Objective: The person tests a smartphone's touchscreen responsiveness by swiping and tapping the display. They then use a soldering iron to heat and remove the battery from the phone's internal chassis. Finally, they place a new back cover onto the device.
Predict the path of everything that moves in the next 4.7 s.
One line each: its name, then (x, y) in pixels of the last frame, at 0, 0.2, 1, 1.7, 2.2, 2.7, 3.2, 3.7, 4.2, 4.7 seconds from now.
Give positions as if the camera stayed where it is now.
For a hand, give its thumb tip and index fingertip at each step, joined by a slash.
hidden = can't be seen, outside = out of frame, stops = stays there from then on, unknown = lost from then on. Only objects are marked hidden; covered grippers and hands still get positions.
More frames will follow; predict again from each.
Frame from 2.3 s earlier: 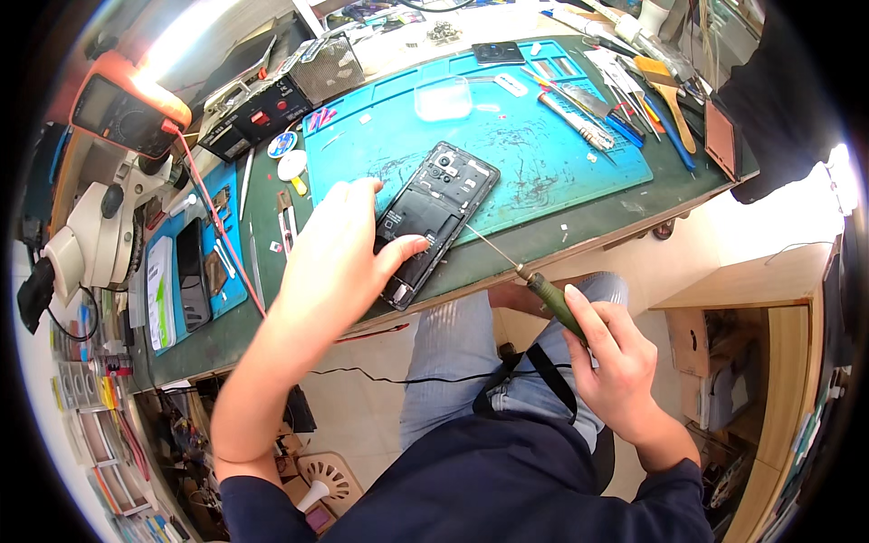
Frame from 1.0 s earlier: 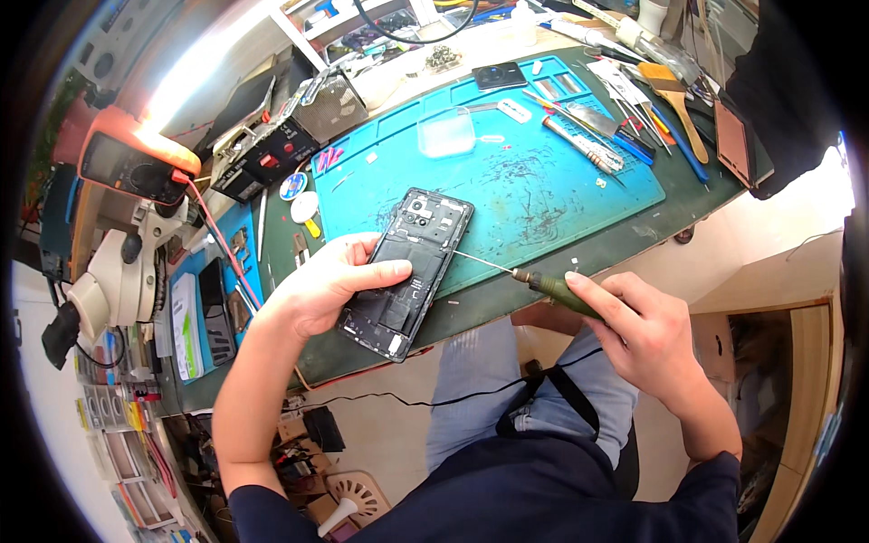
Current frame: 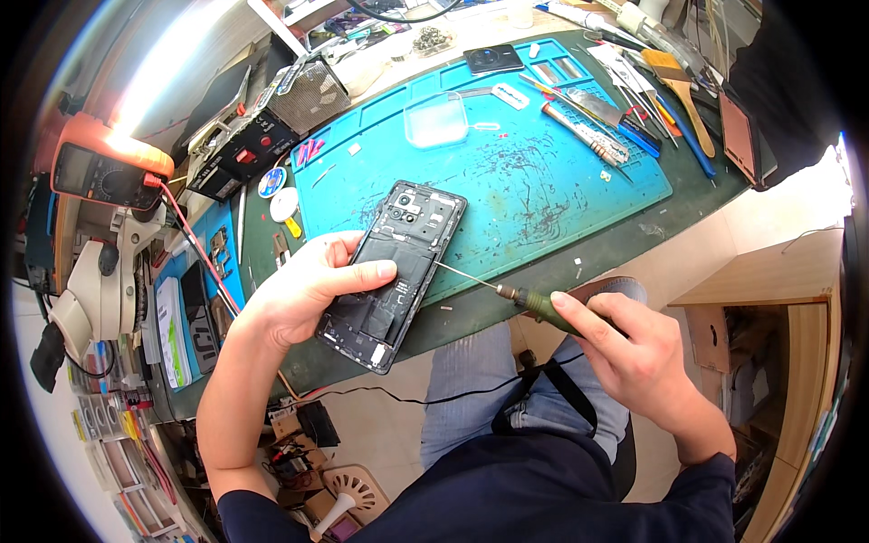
green corded rotary tool with thin metal tip: (554, 311) (542, 323) (544, 326) (545, 323) (545, 321) (540, 327) (539, 328) (538, 336) stops
right hand: (589, 337)/(556, 297) (582, 347)/(547, 312) (581, 350)/(547, 312) unknown

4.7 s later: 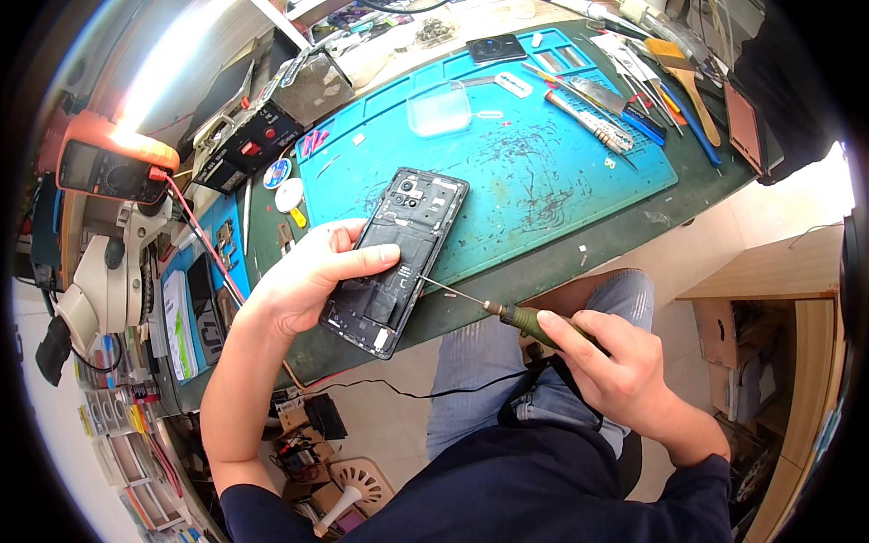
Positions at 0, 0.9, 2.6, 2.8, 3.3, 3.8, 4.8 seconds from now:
black smartphone with back cover off: (396, 261) (396, 260) (394, 262) (394, 261) (395, 260) (394, 240) (411, 241)
green corded rotary tool with thin metal tip: (539, 324) (533, 338) (543, 312) (538, 319) (541, 318) (565, 320) (562, 375)
left hand: (394, 252)/(401, 242) (393, 251)/(401, 241) (391, 252)/(399, 242) (393, 251)/(400, 241) (391, 249)/(400, 240) (381, 221)/(403, 225) (429, 369)/(435, 348)
right hand: (574, 351)/(542, 318) (569, 361)/(535, 332) (577, 341)/(547, 300) (572, 347)/(540, 310) (570, 346)/(543, 308) (567, 347)/(570, 299) (586, 389)/(565, 369)

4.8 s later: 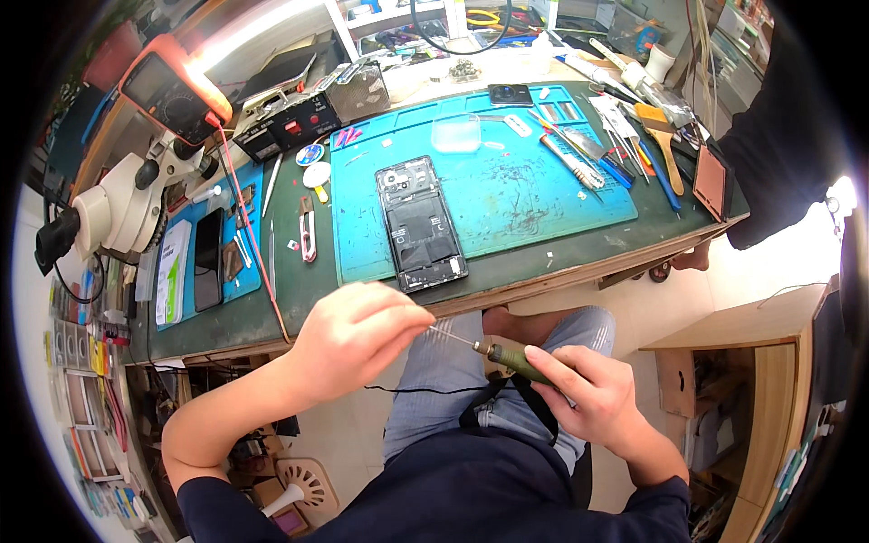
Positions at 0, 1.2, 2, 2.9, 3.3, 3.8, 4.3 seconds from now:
green corded rotary tool with thin metal tip: (524, 362) (580, 300) (565, 273) (565, 273) (560, 275) (560, 275) (567, 272)
left hand: (413, 334)/(423, 311) (424, 319)/(430, 257) (404, 305)/(424, 236) (406, 304)/(418, 224) (406, 303)/(417, 222) stops
right hand: (544, 383)/(528, 352) (606, 316)/(581, 285) (597, 276)/(558, 258) (600, 277)/(558, 261) (585, 285)/(558, 259) (586, 285)/(559, 260) (599, 276)/(561, 259)

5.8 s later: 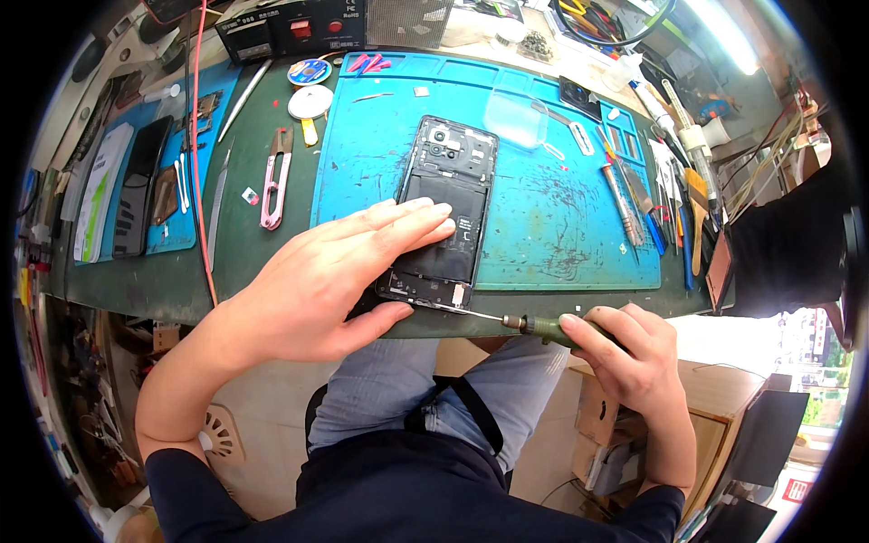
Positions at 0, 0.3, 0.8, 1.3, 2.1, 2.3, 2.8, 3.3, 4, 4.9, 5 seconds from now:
green corded rotary tool with thin metal tip: (557, 331) (556, 334) (552, 343) (542, 346) (526, 383) (518, 413) (541, 356) (540, 358) stops
left hand: (390, 308)/(447, 210) (393, 306)/(445, 207) (395, 305)/(444, 200) (395, 304)/(445, 200) (388, 350)/(394, 334) (328, 369)/(310, 358) (350, 357)/(371, 286) (372, 356)/(392, 279) (376, 357)/(391, 278) (375, 353)/(389, 268) (373, 353)/(389, 266)
right hand: (579, 349)/(567, 321) (575, 356)/(565, 324) (572, 369)/(560, 335) (581, 376)/(548, 338) (554, 400)/(530, 373) (540, 429)/(525, 396) (559, 386)/(548, 347) (559, 388)/(546, 353) (576, 394)/(546, 354) (566, 389)/(542, 353) (566, 388)/(541, 353)

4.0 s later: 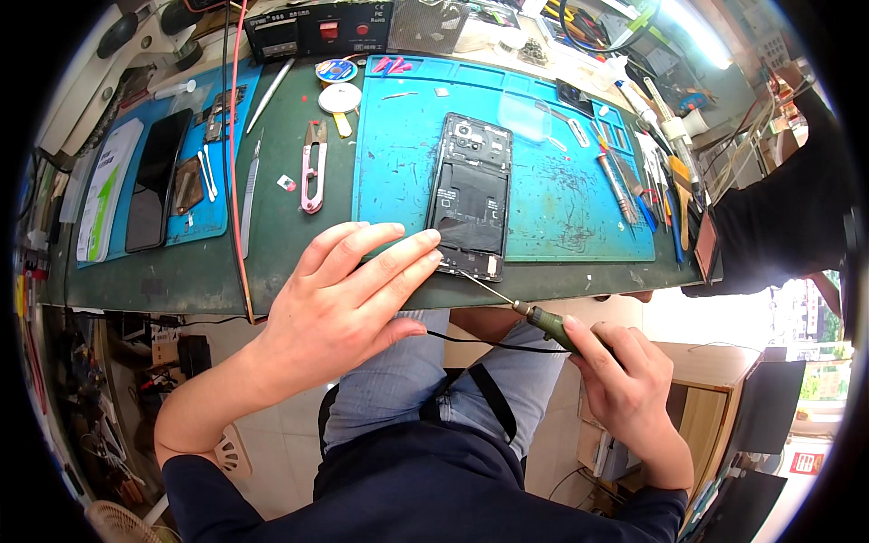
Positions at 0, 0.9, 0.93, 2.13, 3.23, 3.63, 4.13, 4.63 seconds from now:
green corded rotary tool with thin metal tip: (558, 327) (554, 328) (554, 328) (529, 356) (562, 158) (563, 157) (563, 162) (562, 169)
left hand: (411, 336)/(426, 257) (410, 332)/(428, 245) (408, 332)/(428, 244) (401, 335)/(402, 325) (470, 341)/(467, 259) (470, 339)/(468, 258) unknown
right hand: (592, 359)/(567, 319) (583, 355)/(563, 318) (583, 355)/(562, 318) (566, 372)/(534, 342) (592, 178)/(560, 137) (595, 177)/(560, 138) (596, 179)/(563, 145) (596, 187)/(564, 150)

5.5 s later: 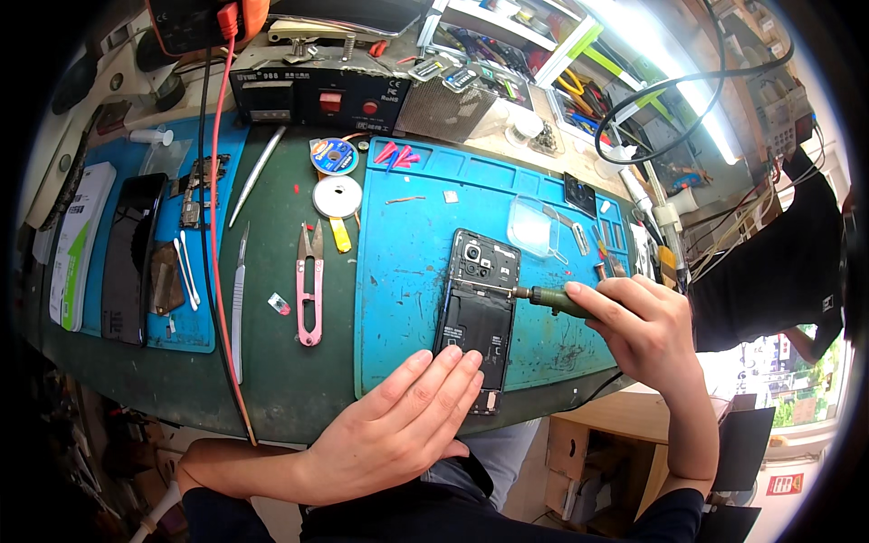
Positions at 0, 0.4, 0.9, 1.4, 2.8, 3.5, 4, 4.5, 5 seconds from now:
black smartphone with back cover off: (478, 322) (478, 322) (478, 322) (478, 322) (478, 322) (478, 322) (478, 322) (478, 322) (464, 346)
green corded rotary tool with thin metal tip: (565, 303) (558, 311) (556, 325) (558, 319) (562, 326) (557, 335) (599, 290) (566, 313) (545, 321)
right hand: (600, 316)/(572, 285) (593, 324)/(564, 296) (597, 335)/(562, 309) (599, 334)/(564, 303) (608, 345)/(571, 311) (604, 352)/(568, 318) (604, 329)/(607, 275) (559, 341)/(538, 324) (536, 360)/(523, 333)

